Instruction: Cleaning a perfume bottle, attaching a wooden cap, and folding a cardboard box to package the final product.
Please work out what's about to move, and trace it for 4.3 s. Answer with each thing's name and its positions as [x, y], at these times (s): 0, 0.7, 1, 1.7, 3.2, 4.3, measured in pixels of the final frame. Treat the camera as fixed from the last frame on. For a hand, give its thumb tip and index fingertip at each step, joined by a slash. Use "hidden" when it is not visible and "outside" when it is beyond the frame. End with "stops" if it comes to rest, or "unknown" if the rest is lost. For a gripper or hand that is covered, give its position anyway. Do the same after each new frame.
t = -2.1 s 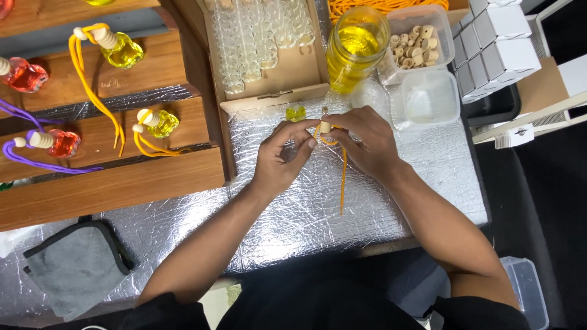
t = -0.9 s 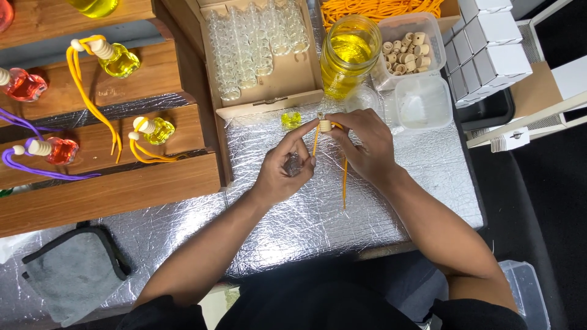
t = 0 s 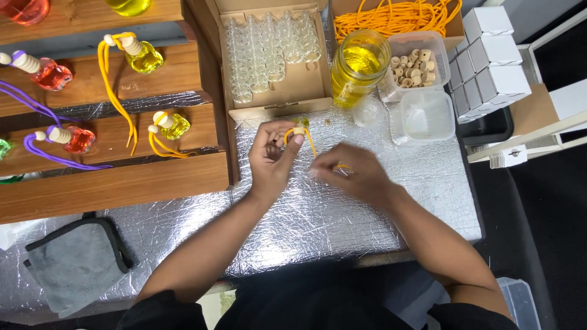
small wooden cap: [299, 133] [315, 138] [320, 140] [318, 139] [325, 135] [332, 130]
orange cord: [314, 151] [311, 177] [313, 179] [320, 184] [323, 180] [328, 174]
left hand: [300, 137]/[294, 123] [314, 145]/[306, 127] [319, 146]/[312, 132] [307, 138]/[311, 132] [310, 141]/[317, 129] [316, 154]/[324, 129]
right hand: [315, 172]/[311, 165] [337, 149]/[328, 131] [324, 151]/[319, 134] [324, 147]/[320, 133] [327, 140]/[324, 126] [333, 134]/[330, 123]

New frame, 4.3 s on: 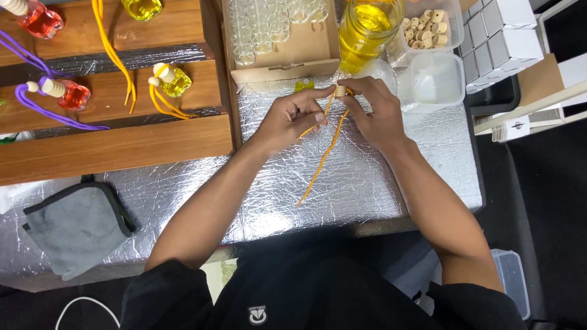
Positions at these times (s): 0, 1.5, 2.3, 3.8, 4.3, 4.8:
small wooden cap: [340, 91] [347, 87] [347, 87] [334, 115] [338, 105] [360, 87]
orange cord: [335, 138] [339, 132] [340, 131] [329, 144] [323, 144] [340, 133]
left hand: [323, 117]/[333, 90] [325, 133]/[338, 87] [330, 131]/[338, 91] [332, 129]/[330, 114] [332, 138]/[340, 132] [339, 151]/[340, 155]
right hand: [341, 96]/[339, 82] [348, 91]/[346, 80] [348, 94]/[347, 80] [337, 116]/[329, 107] [343, 103]/[338, 97] [362, 84]/[357, 81]

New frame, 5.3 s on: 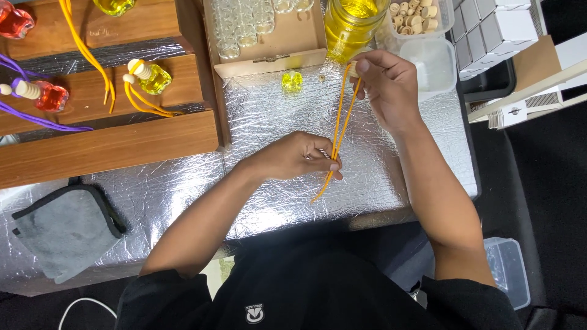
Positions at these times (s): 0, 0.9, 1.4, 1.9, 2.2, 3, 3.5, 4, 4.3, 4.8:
small wooden cap: [357, 68] [317, 97] [321, 94] [322, 93] [315, 111] [330, 94] [347, 83] [348, 79] [335, 89] [325, 93]
orange cord: [339, 136] [324, 143] [326, 140] [324, 138] [320, 143] [318, 133] [332, 139] [337, 137] [333, 136] [330, 137]
left hand: [335, 171]/[336, 171] [310, 107]/[312, 91] [311, 107]/[315, 88] [307, 106]/[314, 90] [299, 98]/[306, 99] [322, 131]/[331, 129] [331, 172]/[330, 169] [334, 175]/[333, 171] [320, 110]/[329, 102] [314, 101]/[320, 87]
right hand: [360, 64]/[354, 61] [321, 94]/[317, 89] [324, 90]/[319, 86] [324, 91]/[320, 86] [319, 109]/[311, 102] [331, 92]/[326, 84] [346, 78]/[344, 72] [348, 75]/[346, 68] [334, 86]/[331, 79] [325, 92]/[321, 85]

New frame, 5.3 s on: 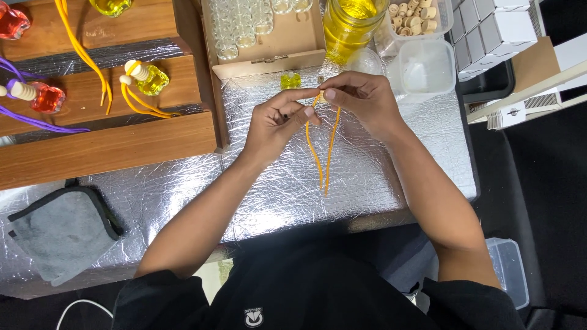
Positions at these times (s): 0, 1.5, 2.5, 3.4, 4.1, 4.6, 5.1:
small wooden cap: [325, 96] [318, 109] [374, 68] [372, 62] [341, 82] [307, 106] [319, 89]
orange cord: [330, 139] [318, 153] [350, 128] [351, 123] [332, 116] [311, 140] [323, 129]
small yellow perfume bottle: [291, 82] [291, 82] [291, 82] [291, 82] [291, 82] [274, 82] [312, 106]
left hand: [314, 108]/[319, 90] [316, 116]/[313, 114] [334, 182]/[327, 173] [333, 190]/[341, 183] [282, 88]/[281, 66] [271, 90]/[276, 81] [312, 115]/[310, 104]
right hand: [325, 93]/[321, 88] [321, 107]/[314, 96] [377, 65]/[372, 56] [373, 61]/[371, 53] [340, 81]/[341, 73] [306, 103]/[305, 93] [320, 87]/[318, 78]

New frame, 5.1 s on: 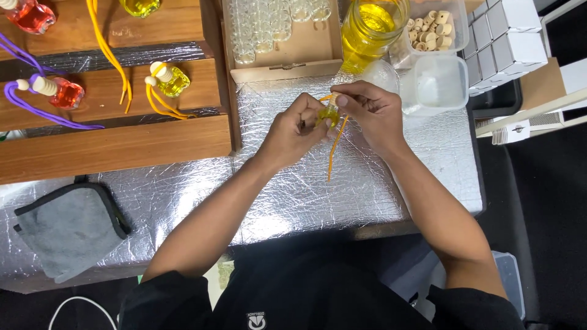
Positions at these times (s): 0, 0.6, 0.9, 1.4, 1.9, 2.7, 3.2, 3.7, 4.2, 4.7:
orange cord: [338, 138] [337, 137] [336, 135] [333, 135] [332, 128] [337, 124] [336, 128] [328, 139] [317, 106] [328, 135]
small yellow perfume bottle: [328, 115] [332, 113] [328, 108] [330, 107] [321, 112] [323, 101] [318, 105] [327, 109] [320, 117] [328, 115]
left hand: [329, 124]/[327, 113] [320, 115]/[333, 103] [321, 113]/[332, 103] [324, 115]/[334, 100] [310, 104]/[318, 101] [320, 101]/[323, 93] [327, 108]/[319, 97] [326, 104]/[337, 106] [333, 127]/[320, 111] [321, 112]/[336, 107]
right hand: [338, 97]/[335, 87] [337, 100]/[341, 88] [336, 95]/[335, 86] [337, 97]/[341, 84] [331, 103]/[332, 87] [334, 96]/[334, 81] [331, 101]/[328, 83] [338, 100]/[333, 86] [331, 113]/[327, 97] [341, 106]/[335, 93]

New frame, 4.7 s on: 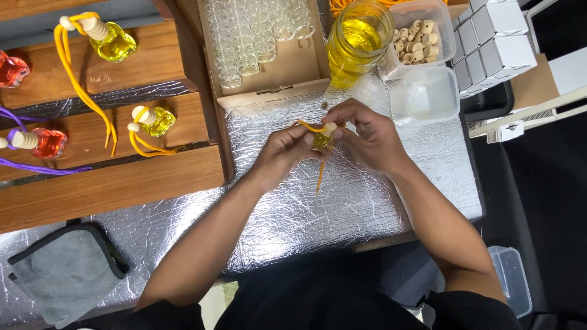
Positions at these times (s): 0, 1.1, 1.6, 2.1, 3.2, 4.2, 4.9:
small wooden cap: [329, 128] [321, 130] [315, 124] [313, 116] stops
orange cord: [322, 160] [310, 135] [301, 126] [294, 116] [311, 129] [314, 146] [312, 147]
small yellow perfume bottle: [321, 139] [314, 139] [310, 128] stops
left hand: [313, 138]/[328, 130] [320, 148]/[308, 135] [284, 138]/[288, 133] [251, 155]/[267, 143] [302, 135]/[308, 132] [312, 143]/[314, 142] [311, 146]/[315, 145]
right hand: [333, 130]/[326, 118] [326, 132]/[318, 120] [323, 126]/[311, 114] [314, 148]/[306, 143] [322, 137]/[320, 133] [319, 139]/[312, 127] [318, 142]/[311, 134]

